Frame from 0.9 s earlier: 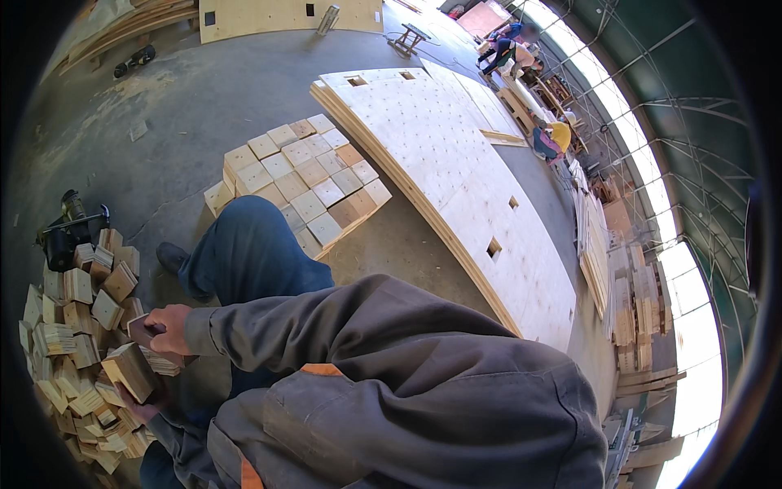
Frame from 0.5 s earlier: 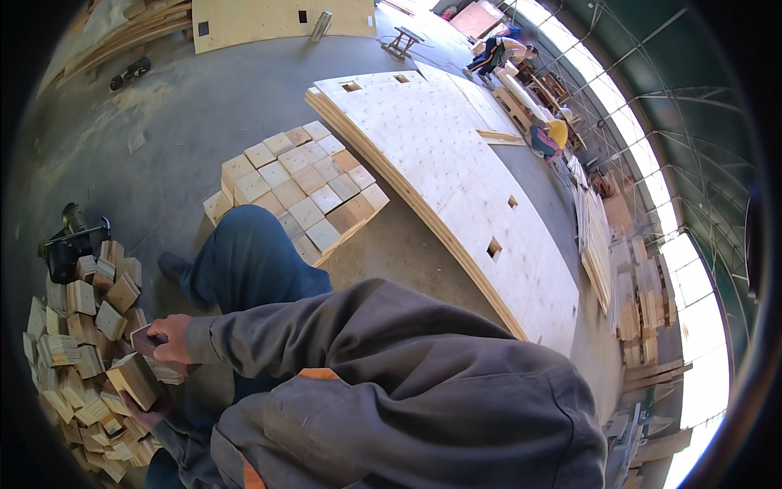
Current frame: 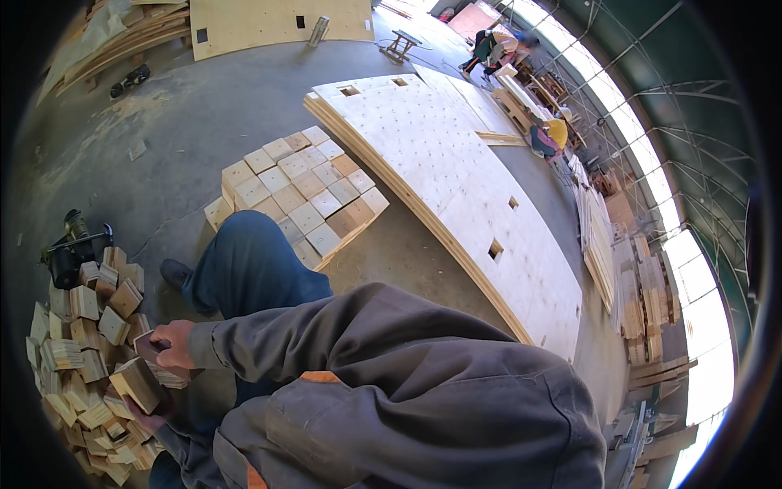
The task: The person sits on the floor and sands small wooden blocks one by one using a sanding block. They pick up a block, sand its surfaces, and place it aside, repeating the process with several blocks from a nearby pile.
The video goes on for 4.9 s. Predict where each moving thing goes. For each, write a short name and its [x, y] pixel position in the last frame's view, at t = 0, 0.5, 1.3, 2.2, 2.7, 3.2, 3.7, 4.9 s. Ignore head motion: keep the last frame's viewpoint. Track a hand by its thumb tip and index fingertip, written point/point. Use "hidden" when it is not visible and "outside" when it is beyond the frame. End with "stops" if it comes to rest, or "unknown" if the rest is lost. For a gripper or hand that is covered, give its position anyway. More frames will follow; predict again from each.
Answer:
small wooden block: [137, 385] [138, 386] [139, 386] [140, 381] [139, 383] [138, 384] [141, 386] [147, 373]
left hand: [123, 397]/[127, 387] [123, 400]/[125, 390] [125, 396]/[128, 387] [124, 390]/[130, 379] [124, 391]/[130, 382] [125, 394]/[131, 381] [126, 395]/[133, 384] [135, 390]/[141, 373]
right hand: [162, 361]/[156, 339] [163, 365]/[156, 341] [165, 364]/[158, 341] [161, 363]/[154, 336] [164, 372]/[155, 345] [167, 376]/[157, 350] [167, 372]/[158, 349] [161, 340]/[153, 320]

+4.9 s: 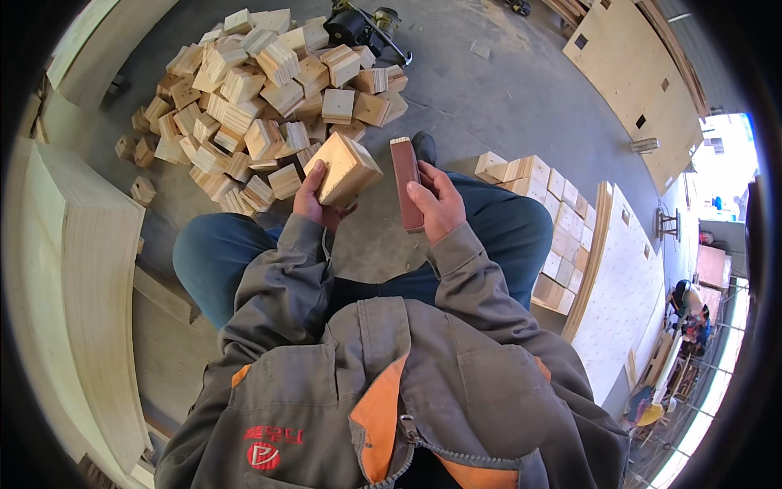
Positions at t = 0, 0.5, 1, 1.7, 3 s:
small wooden block: [343, 170] [344, 170] [352, 177] [347, 174] [356, 181]
reddish-brown sanding block: [407, 183] [397, 187] [399, 166] [392, 165] [377, 142]
left hand: [318, 162]/[334, 161] [310, 160]/[345, 154] [335, 171]/[356, 164] [328, 166]/[352, 160] [339, 171]/[361, 170]
right hand: [411, 184]/[415, 164] [395, 196]/[406, 167] [397, 172]/[410, 149] [389, 180]/[400, 146] [375, 160]/[384, 126]

